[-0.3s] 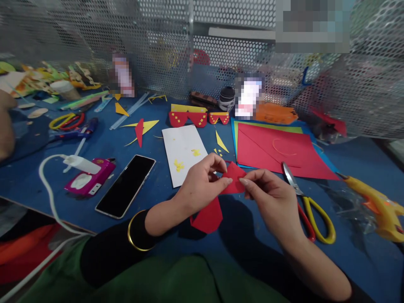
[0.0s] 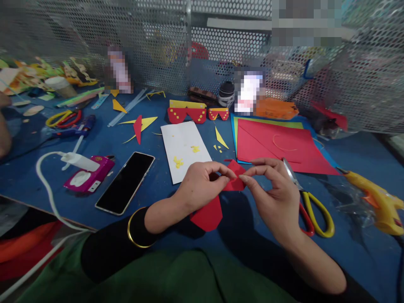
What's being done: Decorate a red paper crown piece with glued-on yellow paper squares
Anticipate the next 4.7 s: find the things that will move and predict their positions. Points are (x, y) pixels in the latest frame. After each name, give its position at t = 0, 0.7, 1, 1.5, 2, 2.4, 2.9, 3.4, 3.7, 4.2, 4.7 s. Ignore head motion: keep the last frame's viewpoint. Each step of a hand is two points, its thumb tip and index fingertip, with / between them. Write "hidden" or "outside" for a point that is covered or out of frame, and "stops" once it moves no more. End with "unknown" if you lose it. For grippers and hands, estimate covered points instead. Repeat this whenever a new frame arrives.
left hand: (227, 178)/(235, 180) (237, 177)/(237, 184) (235, 176)/(236, 182) (234, 176)/(236, 183) (237, 178)/(230, 169) (235, 179)/(236, 177) (238, 180)/(236, 180) (236, 180)/(236, 180) (237, 179)/(235, 179) (237, 177)/(237, 179) (237, 175)/(235, 177)
right hand: (244, 173)/(245, 177) (238, 178)/(242, 180) (240, 178)/(241, 182) (241, 177)/(241, 185) (247, 174)/(246, 180) (245, 175)/(244, 181) (244, 177)/(244, 182) (247, 173)/(247, 170) (244, 177)/(243, 177) (241, 177)/(242, 179) (243, 182)/(238, 179)

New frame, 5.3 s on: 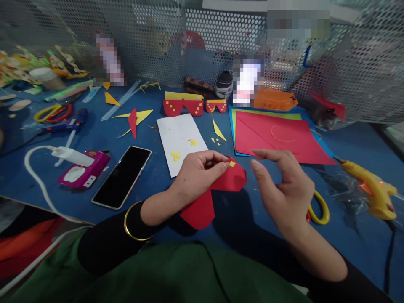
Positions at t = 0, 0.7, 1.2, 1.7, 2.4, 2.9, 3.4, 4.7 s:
small yellow paper square: (232, 164) hidden hidden (231, 157) (228, 152) (227, 153) (227, 152) (226, 149)
yellow hot glue gun: (372, 185) (372, 185) (372, 185) (372, 185) (372, 185) hidden hidden (269, 196)
left hand: (233, 164)/(231, 165) (235, 161)/(227, 167) (236, 163)/(226, 170) (237, 165)/(228, 173) (227, 165)/(225, 171) (229, 166)/(225, 172) (228, 165)/(224, 172) (227, 162)/(225, 169)
right hand: (253, 162)/(252, 155) (230, 176)/(235, 158) (231, 176)/(235, 159) (236, 171)/(241, 155) unknown

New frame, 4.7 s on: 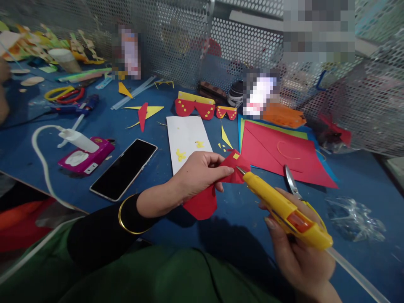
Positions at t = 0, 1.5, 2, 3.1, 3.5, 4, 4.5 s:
right hand: (266, 216)/(262, 202) (265, 216)/(275, 190) (264, 216)/(272, 190) (264, 217)/(276, 191) (265, 218)/(276, 191) (264, 219)/(274, 193) (265, 218)/(273, 194)

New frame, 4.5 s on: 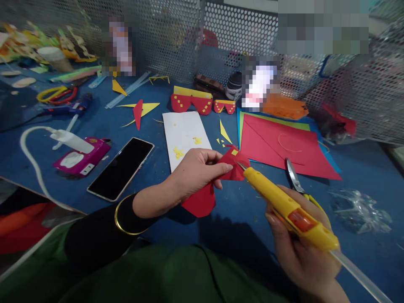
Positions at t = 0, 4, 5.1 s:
red paper crown piece: (210, 187) (139, 133) (138, 135)
small yellow paper square: (234, 151) (134, 88) (133, 90)
yellow hot glue gun: (291, 209) (365, 203) (365, 203)
left hand: (234, 166)/(230, 173) (149, 108)/(146, 109) (145, 109)/(145, 112)

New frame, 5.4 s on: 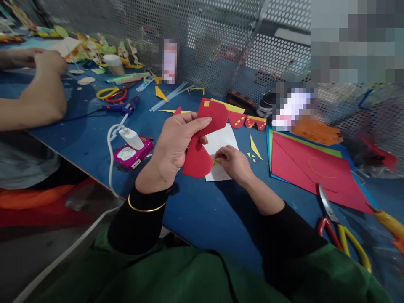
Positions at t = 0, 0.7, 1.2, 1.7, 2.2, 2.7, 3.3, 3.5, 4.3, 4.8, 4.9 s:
red paper crown piece: (198, 140) (212, 158) (263, 184) (273, 191) (254, 206) (255, 210) (258, 210) (259, 211) (271, 200) stops
small yellow paper square: (206, 104) (229, 123) (282, 167) (296, 176) (286, 174) (288, 180) (292, 176) (291, 175) (287, 181) (290, 184) (290, 184)
small yellow paper square: (215, 160) hidden hidden hidden (292, 196) (285, 198) (287, 196) stops
left hand: (212, 120)/(207, 123) (232, 138)/(228, 142) (277, 180)/(270, 185) (286, 191)/(276, 174) (282, 193)/(280, 194) (279, 197)/(279, 199) (286, 195)/(283, 200) (287, 195)/(282, 198) (283, 193)/(279, 195) (283, 196)/(279, 201) (284, 196)/(279, 201)
right hand: (218, 159)/(215, 160) (237, 152)/(239, 152) (298, 190)/(303, 183) (301, 193)/(307, 188) (300, 196)/(299, 192) (295, 196)/(292, 194) (292, 197)/(287, 199) (296, 197)/(290, 200) stops

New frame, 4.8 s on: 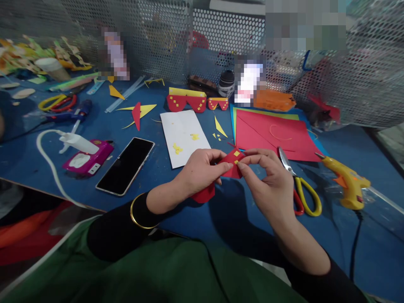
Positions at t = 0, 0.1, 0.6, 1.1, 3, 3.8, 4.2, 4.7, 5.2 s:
red paper crown piece: (224, 174) (224, 174) (224, 176) (225, 177) (211, 175) stops
small yellow paper square: (237, 153) (237, 153) (237, 155) (239, 157) (230, 144) stops
small yellow paper square: (237, 162) (237, 163) (236, 162) hidden (231, 152) stops
yellow hot glue gun: (349, 178) (349, 178) (349, 178) (349, 178) hidden (300, 196) (273, 198) (269, 197) (268, 197)
left hand: (233, 166)/(229, 171) (234, 165)/(230, 171) (235, 164)/(230, 172) (236, 166)/(230, 175) (230, 165)/(226, 160) stops

